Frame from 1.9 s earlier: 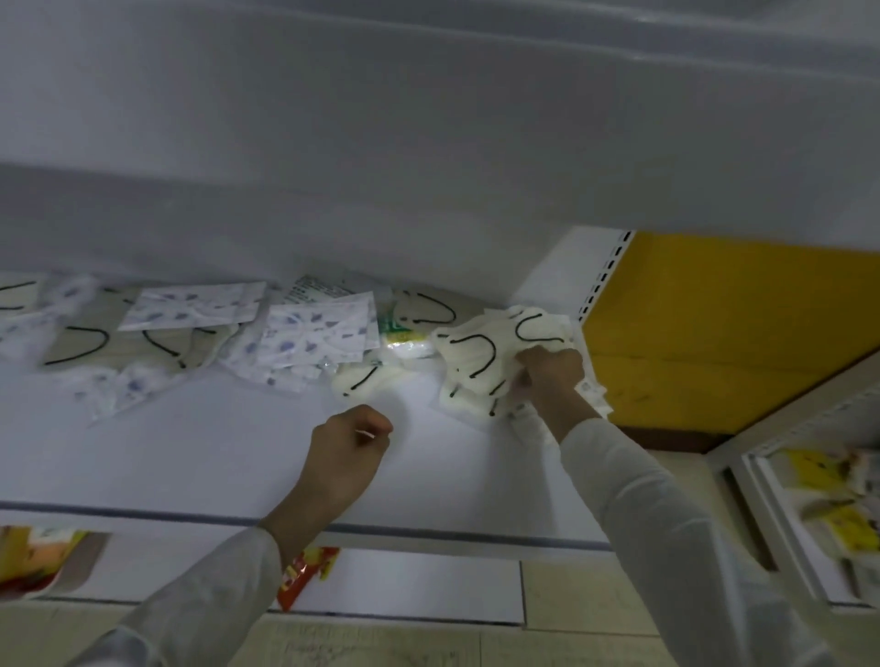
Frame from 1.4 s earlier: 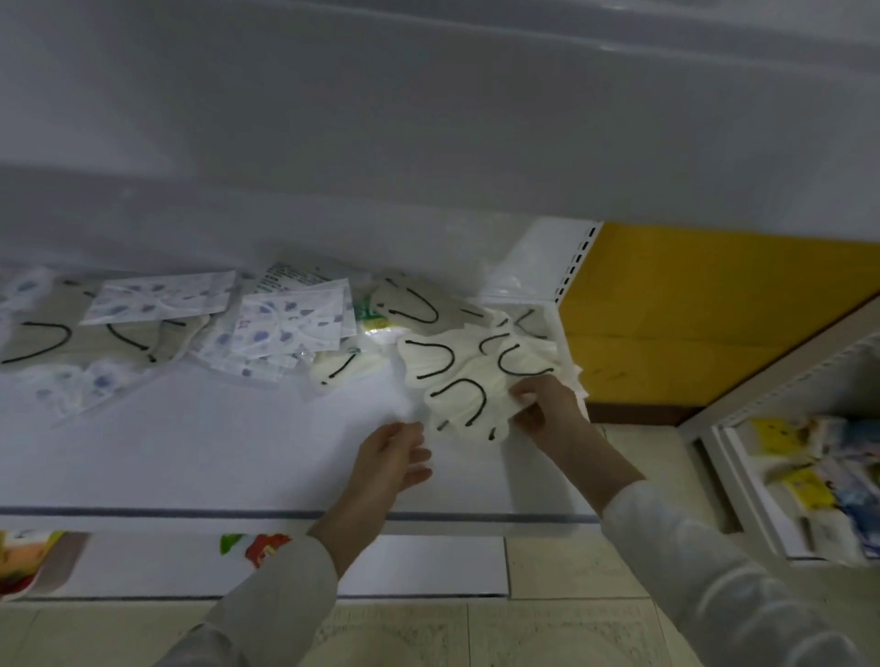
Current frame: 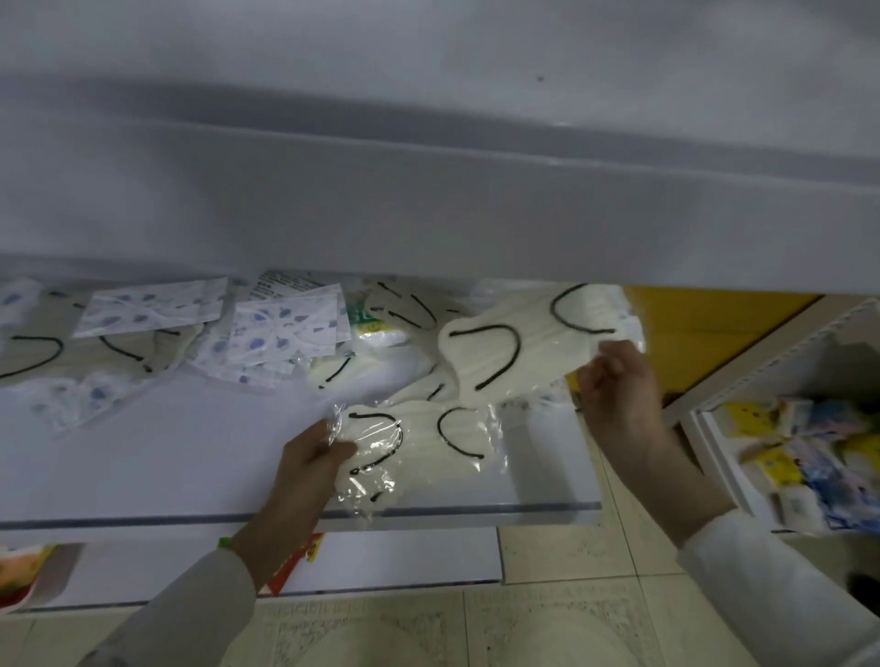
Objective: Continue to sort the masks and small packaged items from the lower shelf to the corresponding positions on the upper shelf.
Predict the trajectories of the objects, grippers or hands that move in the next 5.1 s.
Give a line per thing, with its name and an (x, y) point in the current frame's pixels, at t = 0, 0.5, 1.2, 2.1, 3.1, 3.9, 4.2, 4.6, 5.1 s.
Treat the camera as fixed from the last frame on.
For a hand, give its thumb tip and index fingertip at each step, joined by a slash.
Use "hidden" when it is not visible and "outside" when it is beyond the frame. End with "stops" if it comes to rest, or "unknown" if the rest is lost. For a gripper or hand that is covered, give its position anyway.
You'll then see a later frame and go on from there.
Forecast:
cream masks with black ear loops: (461, 399) (419, 410) (393, 522) (299, 467) hidden outside hidden hidden hidden
blue-patterned white mask packet: (622, 323) (548, 374) hidden (505, 390) (665, 504) (665, 504) (665, 504) hidden hidden
left hand: (360, 444)/(360, 436) (371, 411)/(352, 381) (182, 585)/(203, 341) (229, 478)/(229, 418) unknown
right hand: (593, 347)/(619, 361) (495, 419)/(504, 419) (692, 422)/(639, 410) (525, 416)/(563, 411) unknown

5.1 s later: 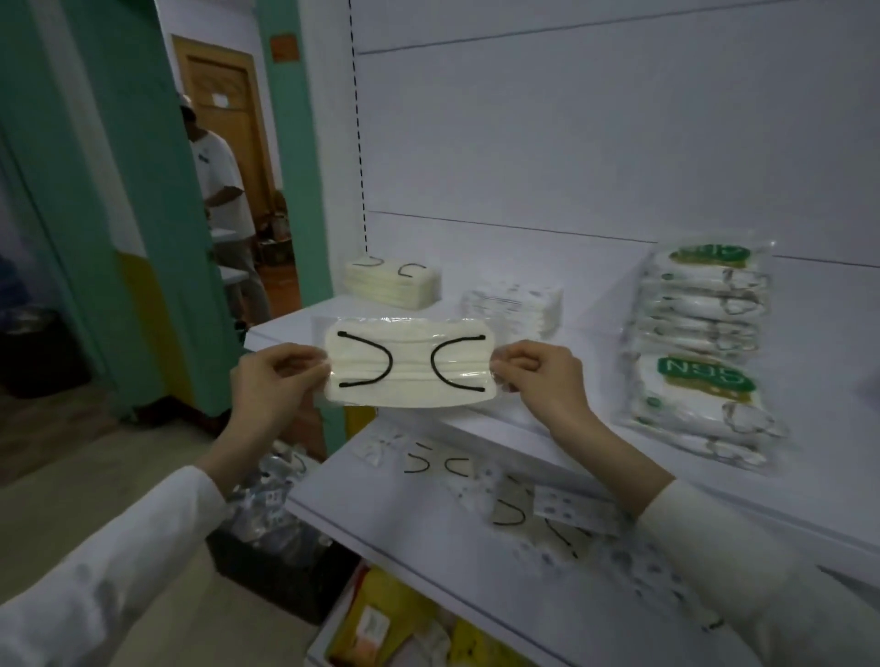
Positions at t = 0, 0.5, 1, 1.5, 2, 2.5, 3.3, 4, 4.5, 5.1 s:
cream masks with black ear loops: (411, 362) (366, 252) (389, 251) (389, 266) (377, 262) stops
cream masks with black ear loops: (437, 462) (437, 462) (437, 462) (437, 462) (437, 462) (437, 462) (437, 462) (428, 456) (386, 488) (358, 349)
left hand: (329, 368)/(327, 355) (307, 249)/(302, 234) (349, 236)/(349, 233) (350, 255)/(353, 255) (321, 245)/(327, 244) (309, 384)/(317, 379) (367, 467)/(372, 466) (370, 460)/(375, 458) (405, 482)/(409, 470) (360, 335)/(363, 321)
right hand: (495, 367)/(494, 359) (424, 260)/(420, 251) (425, 252)/(438, 250) (423, 266)/(428, 267) (416, 254)/(423, 247) (345, 418)/(340, 412) (462, 460)/(474, 463) (452, 452)/(456, 456) (416, 474)/(417, 458) (350, 417)/(376, 403)

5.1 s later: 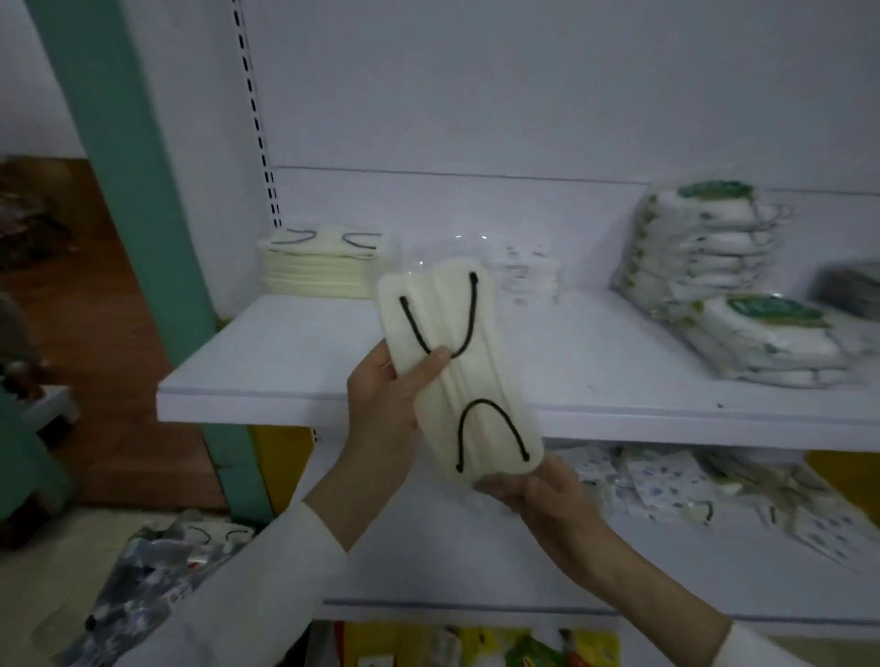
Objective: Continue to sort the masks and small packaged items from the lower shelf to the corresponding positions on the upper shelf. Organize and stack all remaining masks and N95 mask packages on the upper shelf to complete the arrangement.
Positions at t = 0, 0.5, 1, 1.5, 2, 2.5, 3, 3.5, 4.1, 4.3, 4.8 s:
cream masks with black ear loops: (458, 374) (428, 325) (417, 320) (324, 207) (329, 233) stops
blue-patterned white mask packets: (340, 471) (340, 471) (340, 471) (340, 471) (340, 471) (340, 471) (340, 471) (340, 471) (340, 471) (331, 465) (334, 496)
left hand: (452, 352)/(441, 328) (348, 320)/(343, 293) (330, 327)/(338, 321) (254, 199)/(259, 196) (268, 223)/(271, 224) (264, 213)/(271, 209) (357, 342)/(362, 336) (289, 510)/(295, 508) (293, 514)/(297, 508) (292, 521)/(298, 514) (319, 504)/(297, 506)
right hand: (493, 481)/(474, 441) (491, 339)/(534, 345) (502, 334)/(499, 331) (392, 217)/(406, 208) (396, 233)/(390, 236) (415, 212)/(408, 206) (436, 316)/(417, 306) (405, 538)/(389, 548) (353, 473)/(381, 478) (335, 477)/(365, 468) (341, 516)/(344, 497)

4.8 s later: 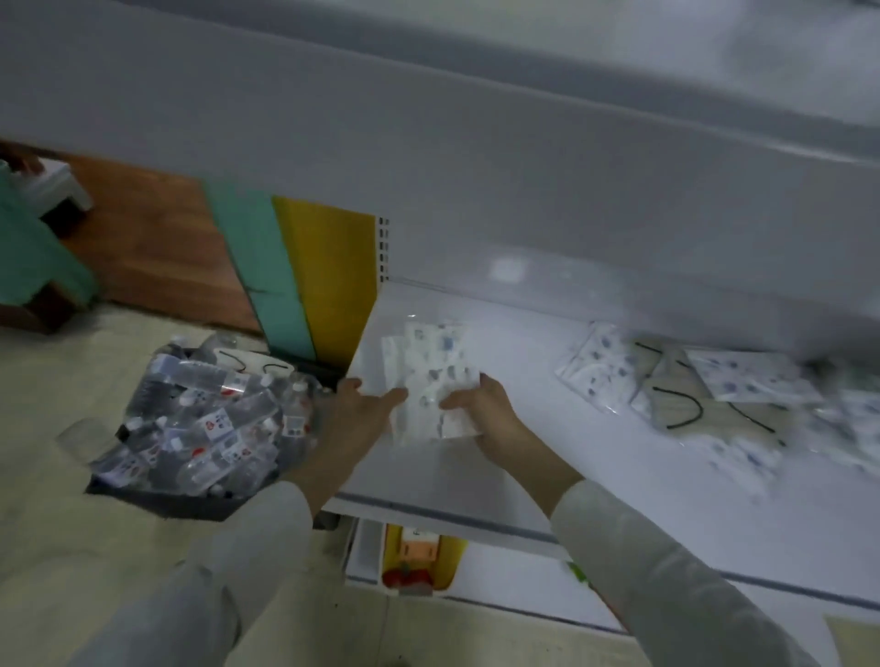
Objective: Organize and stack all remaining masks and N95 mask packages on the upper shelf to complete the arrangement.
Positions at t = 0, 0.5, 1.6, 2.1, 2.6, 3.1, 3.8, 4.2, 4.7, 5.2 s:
blue-patterned white mask packets: (433, 381) (511, 417) (477, 423) (458, 429) (445, 429) (455, 402) outside hidden hidden hidden
left hand: (403, 385)/(365, 377) (489, 425)/(487, 395) (460, 429)/(454, 400) (445, 433)/(435, 406) (431, 432)/(420, 408) (441, 404)/(428, 380) (831, 486)/(738, 428) unknown
right hand: (436, 408)/(435, 376) (621, 376)/(633, 385) (537, 407)/(575, 376) (545, 395)/(572, 385) (509, 384)/(531, 384) (561, 379)/(610, 349) outside unknown

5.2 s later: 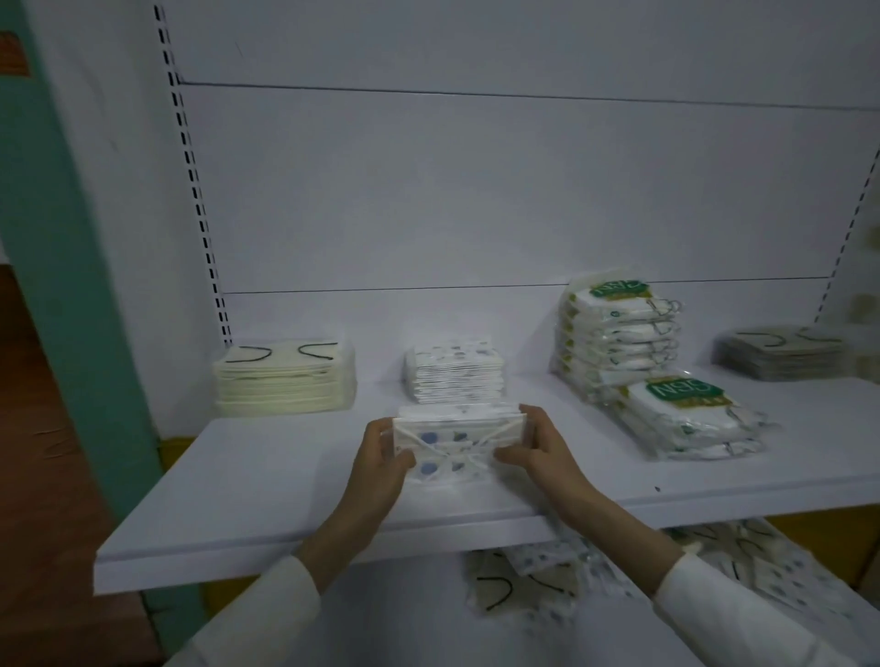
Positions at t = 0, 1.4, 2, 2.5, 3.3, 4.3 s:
blue-patterned white mask packets: (459, 443) (452, 349) (462, 351) stops
blue-patterned white mask packets: (545, 554) (545, 554) (545, 554) (545, 554) (538, 547) (565, 577)
left hand: (412, 453)/(407, 420) (409, 353)/(414, 352) (453, 373)/(452, 338) (558, 612)/(564, 587) (502, 625)/(509, 620) (550, 588)/(529, 595)
right hand: (495, 452)/(503, 414) (494, 344)/(495, 343) (526, 374)/(519, 350) (726, 612)/(699, 606) (575, 545)/(576, 553) (586, 570)/(579, 556)

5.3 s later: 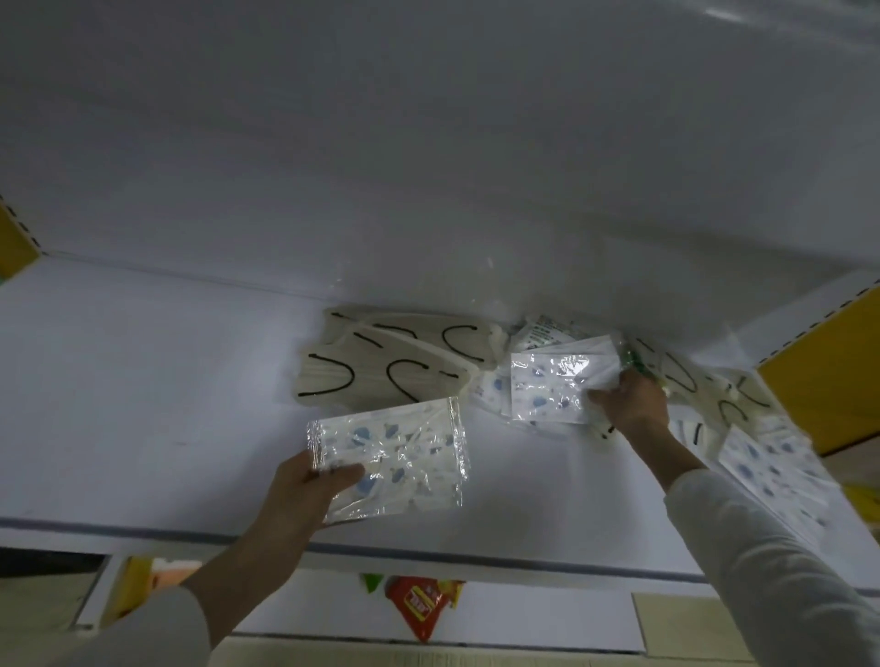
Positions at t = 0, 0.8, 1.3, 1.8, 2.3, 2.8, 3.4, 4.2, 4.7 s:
blue-patterned white mask packets: (389, 457) (464, 460) (325, 615) hidden hidden outside outside outside outside
left hand: (361, 472)/(365, 454) (380, 474)/(384, 452) (230, 660)/(230, 549) unknown
right hand: (586, 390)/(613, 388) (548, 470)/(537, 438) (453, 612)/(510, 471) unknown

